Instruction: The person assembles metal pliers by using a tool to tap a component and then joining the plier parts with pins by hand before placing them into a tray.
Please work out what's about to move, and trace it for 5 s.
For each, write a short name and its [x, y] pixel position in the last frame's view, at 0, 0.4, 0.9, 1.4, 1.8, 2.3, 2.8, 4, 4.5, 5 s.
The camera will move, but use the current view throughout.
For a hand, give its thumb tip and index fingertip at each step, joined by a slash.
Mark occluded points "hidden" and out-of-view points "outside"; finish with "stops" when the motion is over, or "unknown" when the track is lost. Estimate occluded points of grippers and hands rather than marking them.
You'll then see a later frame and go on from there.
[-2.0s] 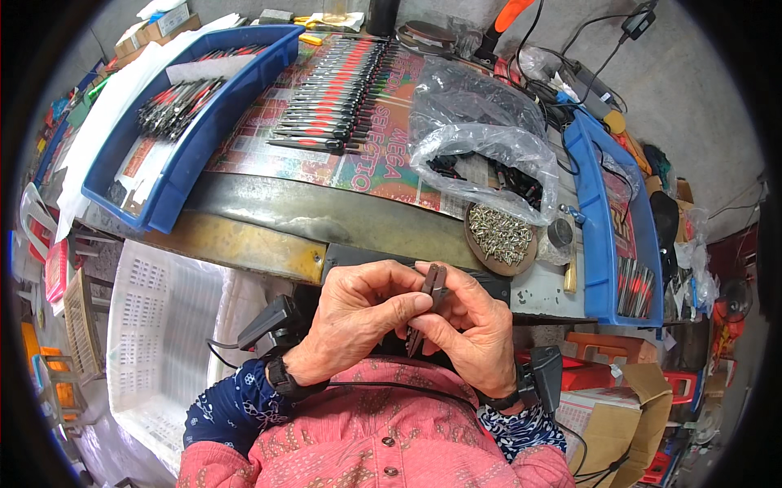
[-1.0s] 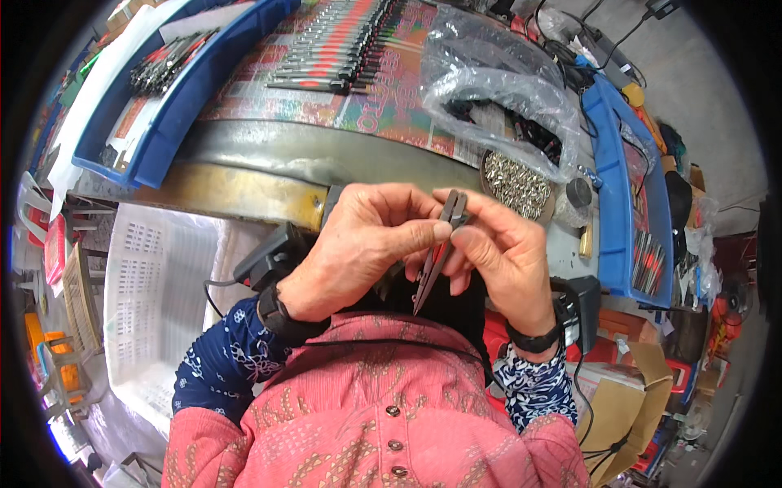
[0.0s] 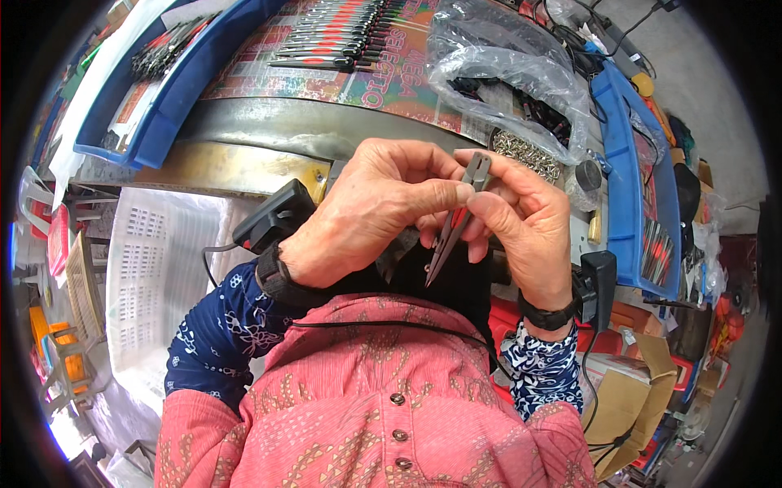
red and dark metal plier body: [461, 213] [446, 232] [430, 205] [405, 195] [402, 187] [401, 188] [403, 203] [412, 244] [409, 256] [395, 258]
black plastic head piece with stem: hidden hidden hidden hidden hidden [512, 106] [511, 137] [464, 233] [449, 248] [434, 251]
left hand: [466, 193]/[464, 196] [465, 237]/[461, 219] [452, 214]/[445, 192] [422, 203]/[424, 182] [418, 196]/[417, 176] [418, 196]/[418, 175] [417, 213]/[419, 189] [422, 252]/[433, 229] [423, 262]/[431, 244] [412, 268]/[415, 248]
right hand: [470, 196]/[461, 156] [481, 210]/[475, 196] [469, 197]/[467, 182] [537, 111]/[541, 113] [520, 117]/[532, 121] [515, 112]/[526, 108] [518, 150]/[524, 131] [477, 218]/[467, 214] [454, 239]/[447, 233] [435, 264]/[436, 238]

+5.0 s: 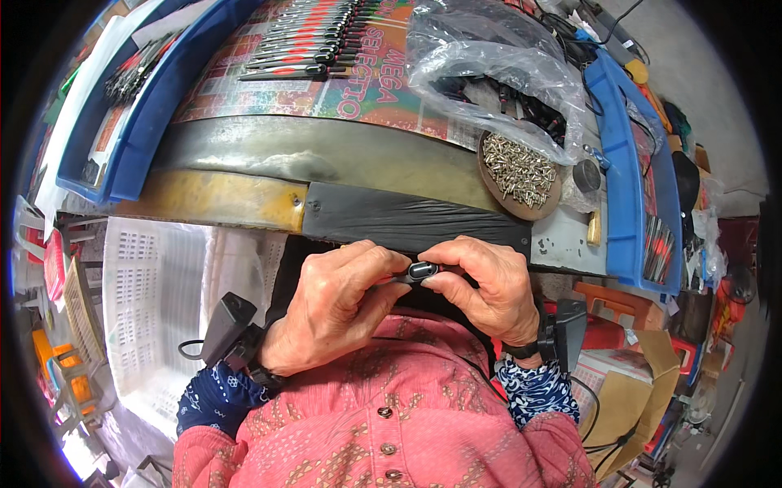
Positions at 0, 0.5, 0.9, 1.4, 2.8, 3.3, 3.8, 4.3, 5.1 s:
red and dark metal plier body: [382, 281] [380, 288] [385, 292] [393, 272] [389, 255] [396, 273] [405, 274] [406, 271] [412, 261]
black plastic head piece with stem: [423, 271] [417, 280] [415, 287] [425, 265] [424, 245] [429, 264] [426, 267] [420, 265] [428, 255]
left hand: [401, 289]/[403, 270] [399, 293]/[397, 273] [401, 299]/[399, 280] [406, 275]/[409, 250] [404, 265]/[405, 240] [412, 281]/[411, 259] [412, 284]/[412, 263] [409, 282]/[408, 261] [407, 271]/[414, 247]
right hand: [425, 284]/[425, 257] [425, 290]/[423, 265] [422, 296]/[415, 271] [434, 275]/[432, 244] [509, 213]/[514, 212] [446, 256]/[454, 249] [441, 261]/[448, 252] [434, 262]/[440, 251] [433, 262]/[431, 235]

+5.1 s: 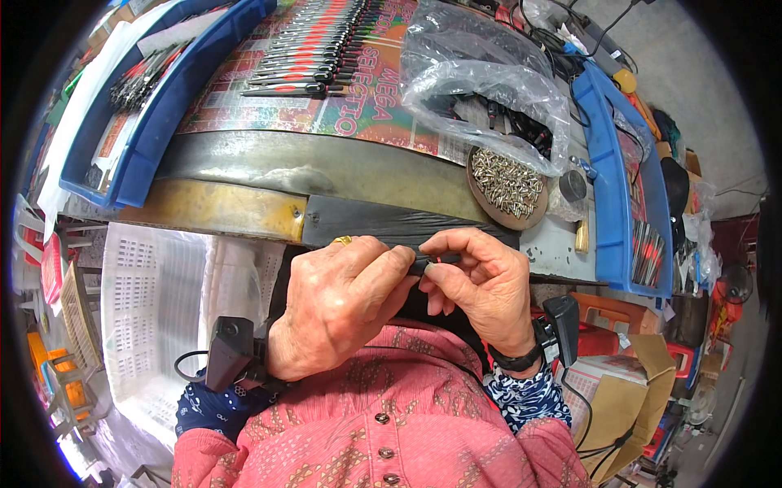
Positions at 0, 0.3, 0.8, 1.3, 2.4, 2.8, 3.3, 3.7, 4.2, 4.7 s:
red and dark metal plier body: [406, 270] [413, 274] [417, 269] [404, 254] [392, 263] [391, 271] [397, 275] [408, 270] [411, 264] [413, 266]
small silver pin: hidden hidden hidden hidden hidden [456, 262] [433, 271] [429, 270] hidden hidden
left hand: [401, 279]/[407, 256] [404, 282]/[413, 260] [408, 277]/[417, 256] [401, 267]/[408, 240] [405, 269]/[408, 245] [406, 277]/[406, 252] [407, 283]/[404, 264] [408, 277]/[404, 265] [402, 273]/[410, 250] [406, 278]/[411, 256]
right hand: [425, 270]/[423, 245] [427, 263]/[430, 257] [423, 259]/[433, 256] [498, 235]/[508, 213] [501, 228]/[505, 217] [466, 263]/[474, 256] [435, 274]/[445, 264] [435, 271]/[444, 262] [427, 265]/[440, 250] [432, 262]/[423, 242]

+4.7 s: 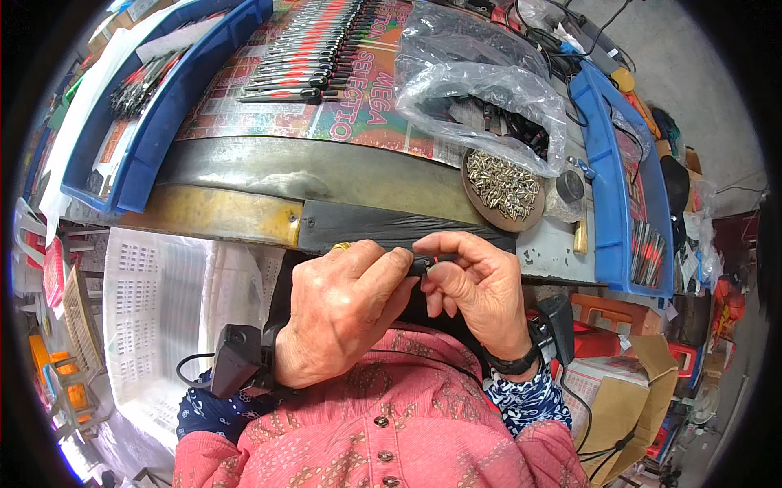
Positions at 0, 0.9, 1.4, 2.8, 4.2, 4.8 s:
right hand: [426, 265]/[418, 246] [419, 258]/[413, 251] [423, 255]/[418, 251] [438, 256]/[420, 253] [428, 240]/[413, 242] [424, 240]/[414, 243]

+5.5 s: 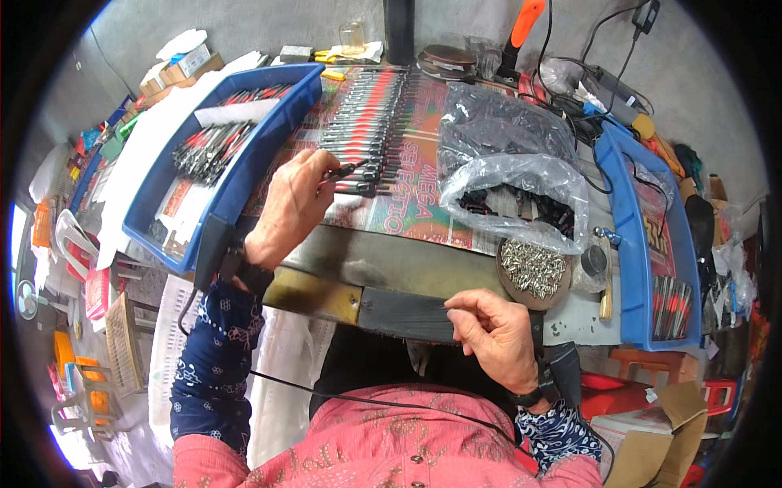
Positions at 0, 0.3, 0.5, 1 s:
red and dark metal plier body: [328, 177] [342, 128] [356, 105] [379, 76]
black plastic head piece with stem: [347, 168] [360, 123] [370, 101] [390, 76]
left hand: [327, 178]/[333, 164] [343, 129]/[346, 120] [358, 102]/[359, 98] [378, 77]/[381, 74]
right hand: [450, 316]/[449, 305] [446, 325]/[448, 312] [448, 327]/[447, 314] [444, 348]/[447, 328]

